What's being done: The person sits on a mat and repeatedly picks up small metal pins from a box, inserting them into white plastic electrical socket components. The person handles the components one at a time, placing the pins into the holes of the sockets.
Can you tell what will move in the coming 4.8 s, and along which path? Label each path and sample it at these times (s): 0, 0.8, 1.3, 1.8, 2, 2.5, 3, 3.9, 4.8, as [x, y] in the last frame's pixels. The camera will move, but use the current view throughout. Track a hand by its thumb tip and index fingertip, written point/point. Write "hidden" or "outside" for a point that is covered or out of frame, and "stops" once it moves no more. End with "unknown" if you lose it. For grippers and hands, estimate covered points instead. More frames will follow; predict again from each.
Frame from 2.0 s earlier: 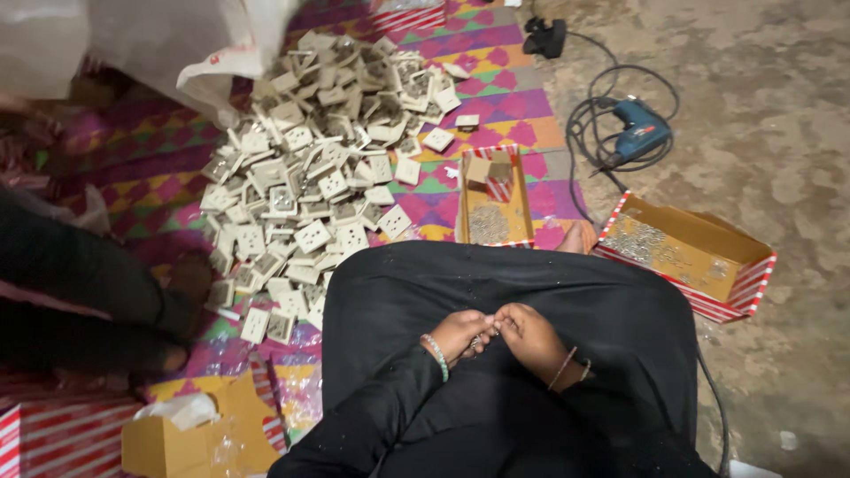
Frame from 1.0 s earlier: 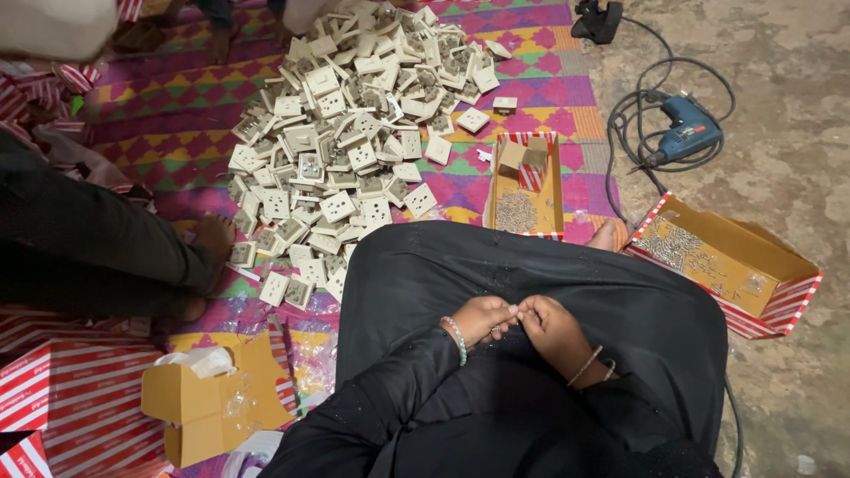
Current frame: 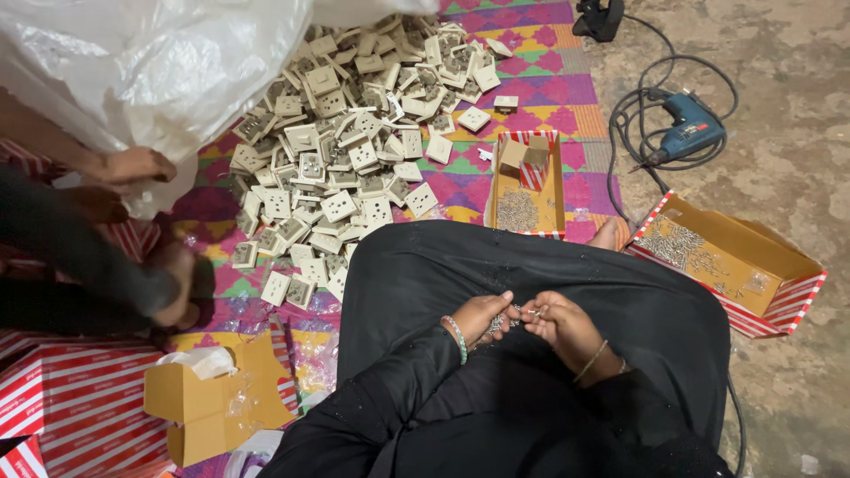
right hand: [540, 309]/[535, 306] [507, 330]/[507, 328] [518, 315]/[519, 310] [519, 317]/[519, 313] [517, 319]/[518, 314] [515, 318]/[515, 313] [516, 319]/[516, 315] [521, 319]/[520, 314] [526, 314]/[519, 309]

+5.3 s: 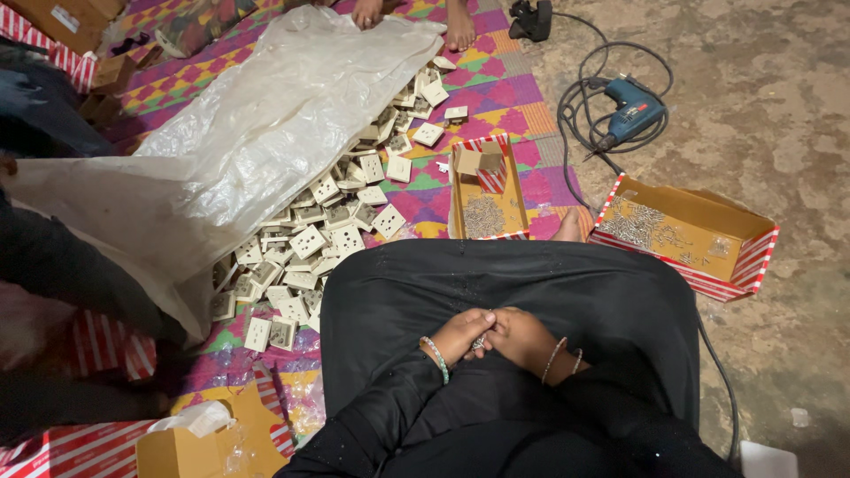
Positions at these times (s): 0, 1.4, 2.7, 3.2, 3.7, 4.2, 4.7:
bunch of small metal pins: [478, 341] [471, 333] [450, 299] [463, 321] [476, 342] [482, 328] [482, 327]
left hand: [491, 313]/[500, 331] [478, 314]/[484, 321] [460, 281]/[462, 284] [472, 296]/[477, 296] [495, 333]/[496, 333] [484, 311]/[486, 315] [483, 302]/[487, 316]
right hand: [488, 334]/[490, 334] [494, 320]/[491, 317] [420, 87]/[417, 68] [415, 109]/[413, 79] [478, 195]/[470, 200] [492, 313]/[492, 312] [498, 317]/[499, 318]

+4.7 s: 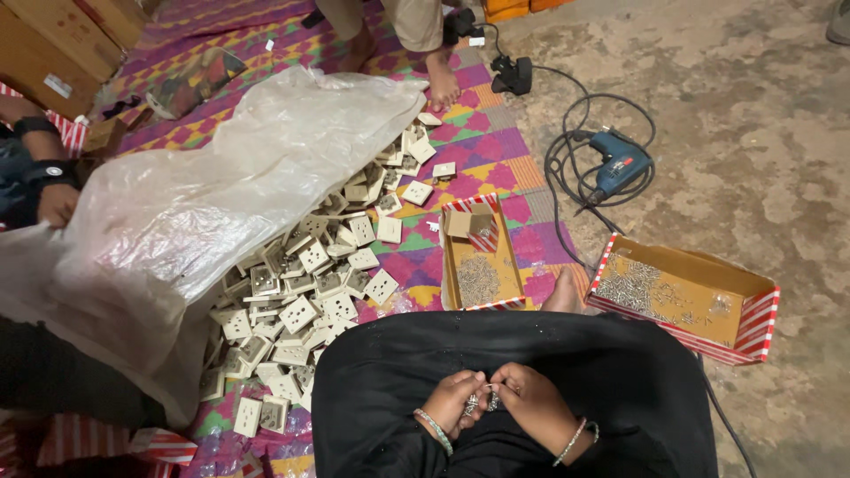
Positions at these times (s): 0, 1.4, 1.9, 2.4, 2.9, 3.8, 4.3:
large white plastic sack: [219, 212] [259, 205] [254, 206] [258, 205] [262, 220] [265, 211] [269, 212]
left hand: [479, 372]/[484, 387] [369, 145]/[364, 127] [321, 198]/[304, 185] [331, 219]/[317, 206] [339, 251]/[337, 256] [369, 136]/[368, 130] [364, 149]/[362, 136]
right hand: [495, 387]/[496, 387] [558, 274]/[548, 283] [559, 280]/[551, 288] [555, 281]/[547, 287] [549, 284]/[543, 288] stops

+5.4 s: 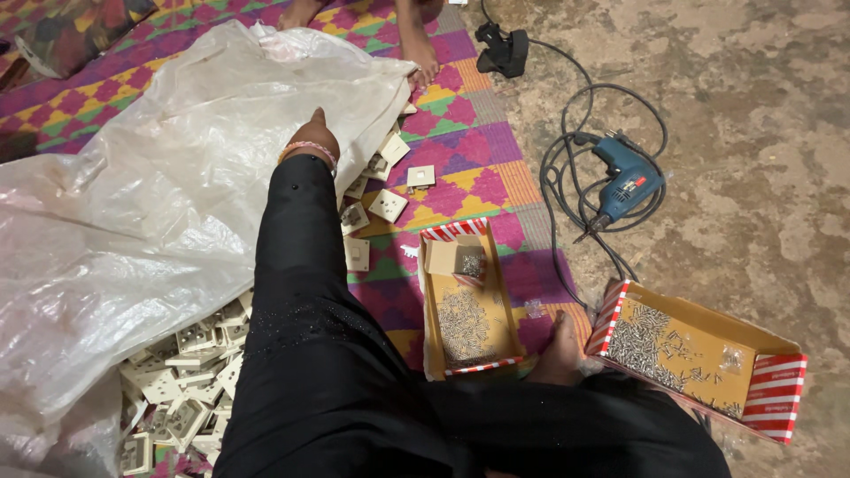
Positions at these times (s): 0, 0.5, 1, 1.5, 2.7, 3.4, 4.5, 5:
large white plastic sack: [193, 199] [133, 215] stops
left hand: [319, 134]/[315, 110] [407, 232]/[384, 207] outside outside outside outside outside outside

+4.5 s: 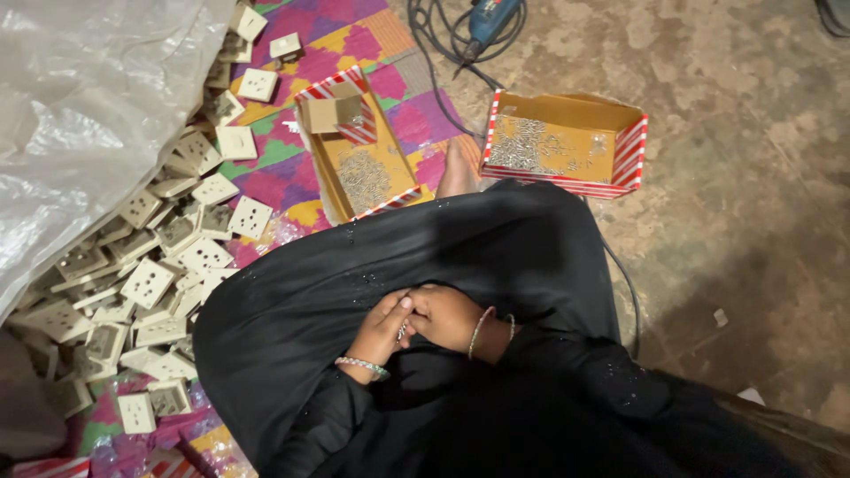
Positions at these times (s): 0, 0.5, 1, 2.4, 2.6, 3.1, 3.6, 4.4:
bunch of small metal pins: [402, 328] [399, 331] [398, 332] [405, 327] [405, 329] [410, 328] [411, 322] [414, 310]
right hand: [406, 320]/[405, 318] [417, 303]/[417, 302] [412, 315]/[405, 312] [594, 132]/[606, 141] [576, 142]/[590, 147] [588, 139]/[602, 149] [480, 211]/[473, 211] [417, 315]/[420, 311]

